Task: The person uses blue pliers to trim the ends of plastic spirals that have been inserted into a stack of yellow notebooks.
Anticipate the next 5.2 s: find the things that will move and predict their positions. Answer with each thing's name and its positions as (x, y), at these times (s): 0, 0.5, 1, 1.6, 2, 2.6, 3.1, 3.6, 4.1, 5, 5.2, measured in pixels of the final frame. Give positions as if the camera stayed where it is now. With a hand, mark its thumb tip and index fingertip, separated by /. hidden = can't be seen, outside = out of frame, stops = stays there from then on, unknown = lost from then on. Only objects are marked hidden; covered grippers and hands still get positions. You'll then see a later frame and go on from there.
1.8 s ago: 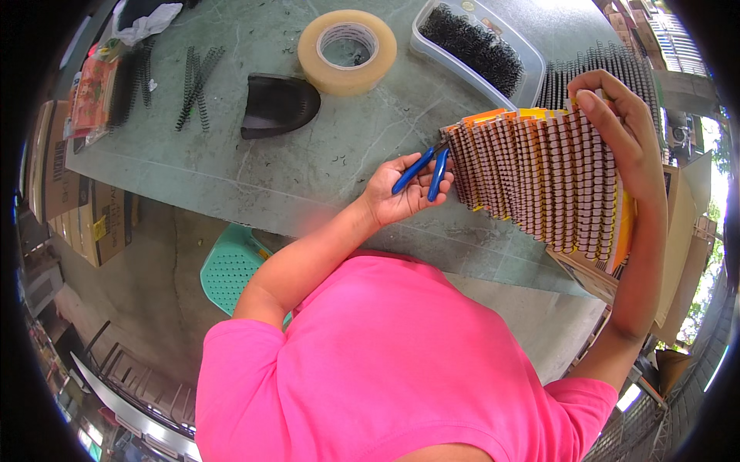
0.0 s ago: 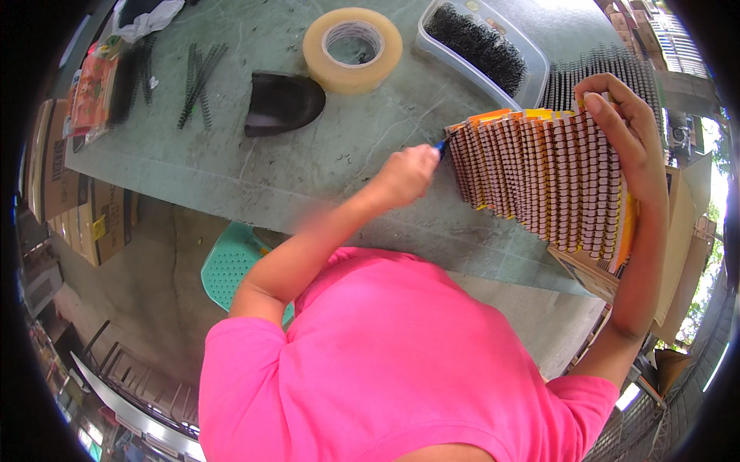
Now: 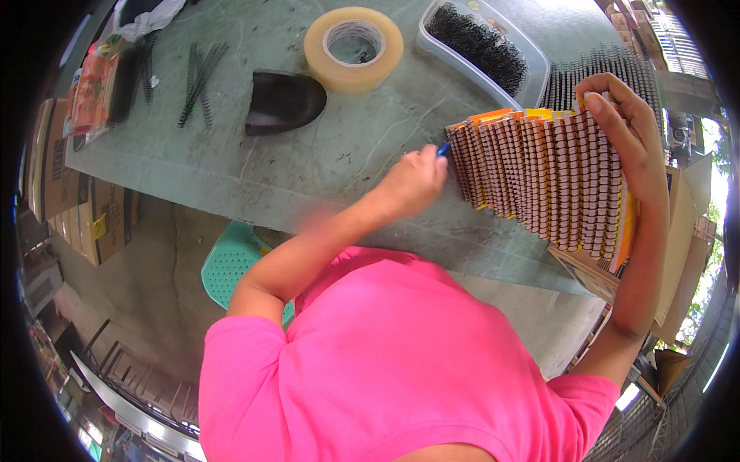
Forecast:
blue-handled pliers: (442, 151) (434, 164) (435, 155) (441, 158) (442, 157) (446, 159) (441, 155) (446, 156) (442, 153) (455, 164) (464, 154)
left hand: (441, 161)/(435, 167) (426, 147)/(444, 163) (424, 138)/(452, 156) (431, 140)/(458, 158) (431, 139)/(465, 156) (431, 140)/(463, 160) (432, 142)/(457, 160) (434, 138)/(456, 161) (430, 134)/(462, 157) (450, 145)/(463, 167) (460, 156)/(450, 156)

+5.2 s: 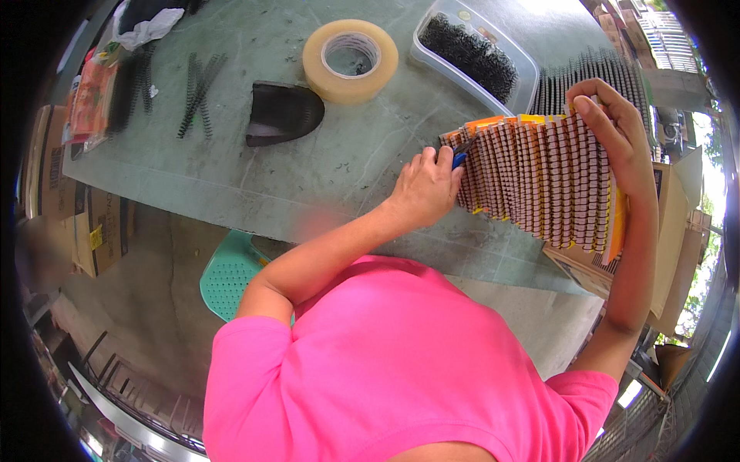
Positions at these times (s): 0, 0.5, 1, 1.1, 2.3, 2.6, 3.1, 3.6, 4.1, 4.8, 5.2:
left hand: (455, 163)/(444, 163) (436, 148)/(467, 172) (437, 145)/(471, 164) (438, 145)/(468, 164) (442, 149)/(474, 171) (443, 149)/(476, 171) (442, 151)/(474, 172) (444, 147)/(475, 169) (463, 162)/(456, 169) (451, 147)/(468, 173) (448, 137)/(472, 166)

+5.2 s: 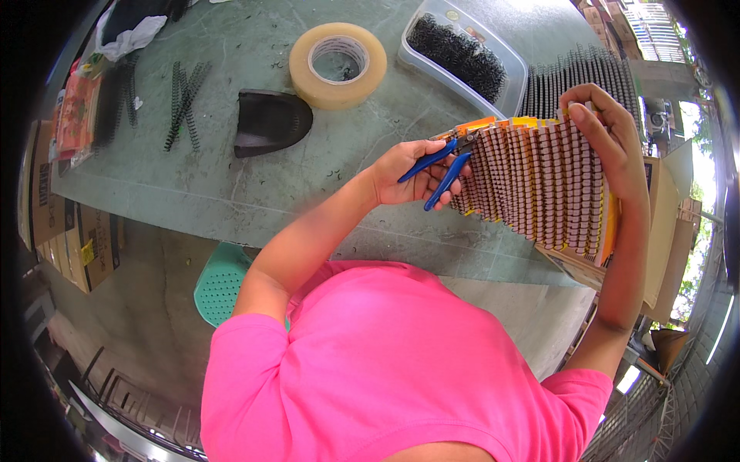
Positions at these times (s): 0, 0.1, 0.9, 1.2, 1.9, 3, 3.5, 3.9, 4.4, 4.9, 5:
blue-handled pliers: (447, 162) (450, 163) (459, 165) (457, 166) (456, 165) (466, 158) (476, 165) (481, 149) (481, 161) stops
left hand: (438, 141)/(463, 168) (447, 146)/(461, 171) (454, 157)/(464, 172) (449, 153)/(466, 174) (449, 152)/(464, 170) (456, 137)/(477, 170) (462, 146)/(476, 175) (475, 154)/(469, 160) (465, 135)/(496, 173) (460, 139)/(499, 173) (460, 140)/(498, 172)

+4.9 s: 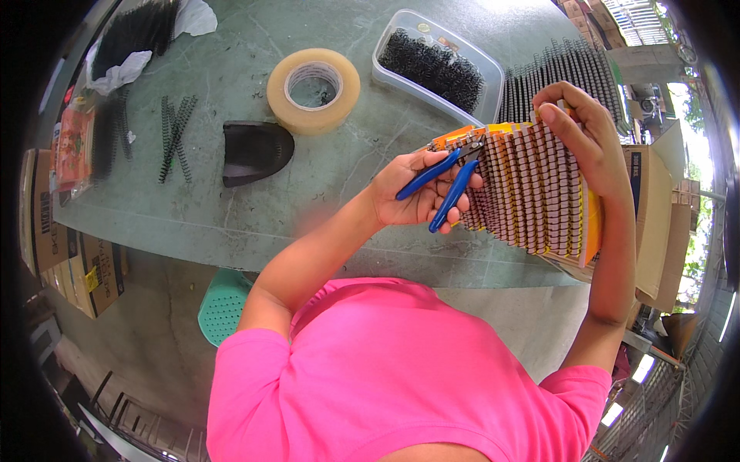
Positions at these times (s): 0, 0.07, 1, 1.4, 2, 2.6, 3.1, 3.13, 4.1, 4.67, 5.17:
blue-handled pliers: (453, 174) (452, 172) (451, 176) (463, 156) (323, 222) (323, 222) (340, 198) (340, 196) (460, 178) (463, 181) (467, 174)
left hand: (437, 151)/(478, 181) (437, 152)/(476, 181) (437, 154)/(475, 181) (459, 165)/(458, 167) (396, 440)/(449, 422) outside (335, 229)/(355, 190) (335, 229)/(356, 190) (451, 158)/(478, 184) (458, 161)/(486, 194) (460, 158)/(482, 191)
right hand: (542, 109)/(541, 112) (542, 109)/(542, 113) (540, 111)/(541, 114) (542, 113)/(542, 114) (546, 102)/(547, 109) (545, 95)/(548, 108) (545, 104)/(541, 107) (545, 103)/(541, 107) (553, 114)/(548, 114) stops

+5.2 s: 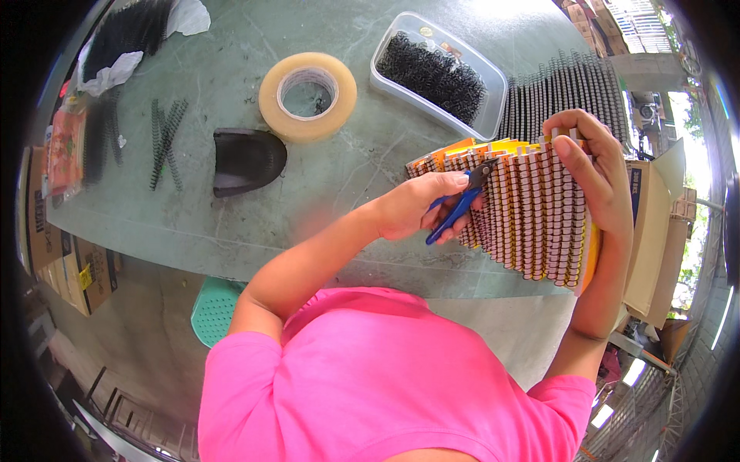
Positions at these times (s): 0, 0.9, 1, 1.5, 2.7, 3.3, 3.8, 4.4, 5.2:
blue-handled pliers: (464, 194) (457, 192) (461, 193) (467, 198) (536, 257) (475, 204) (470, 194) (477, 196) (492, 178)
stack of yellow spiral notebooks: (513, 208) (514, 209) (514, 209) (515, 212) (522, 193) (527, 201) stops
left hand: (457, 174)/(478, 207) (462, 185)/(460, 195) (456, 167)/(473, 199) (470, 188)/(481, 203) (517, 244)/(537, 218) (466, 165)/(493, 206) (461, 154)/(492, 199) (473, 169)/(481, 197) (490, 185)/(473, 183)
right hand: (558, 141)/(555, 136) (557, 140)/(555, 139) (557, 140)/(554, 137) (563, 142)/(554, 136) (599, 164)/(580, 139) (592, 167)/(575, 140) stops

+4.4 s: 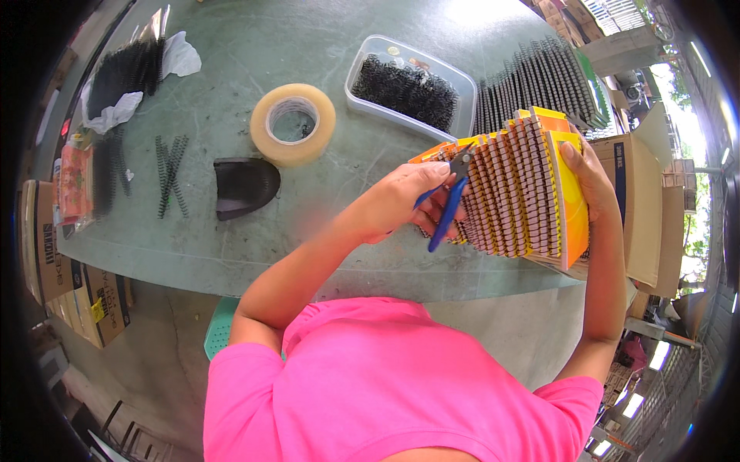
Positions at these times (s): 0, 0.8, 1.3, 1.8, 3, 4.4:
blue-handled pliers: (447, 188) (458, 170) (456, 181) (464, 180) (462, 177) (486, 158)
left hand: (443, 166)/(459, 192) (462, 178)/(448, 181) (454, 153)/(476, 190) (456, 141)/(479, 184) (455, 145)/(491, 174) (486, 163)/(472, 167)

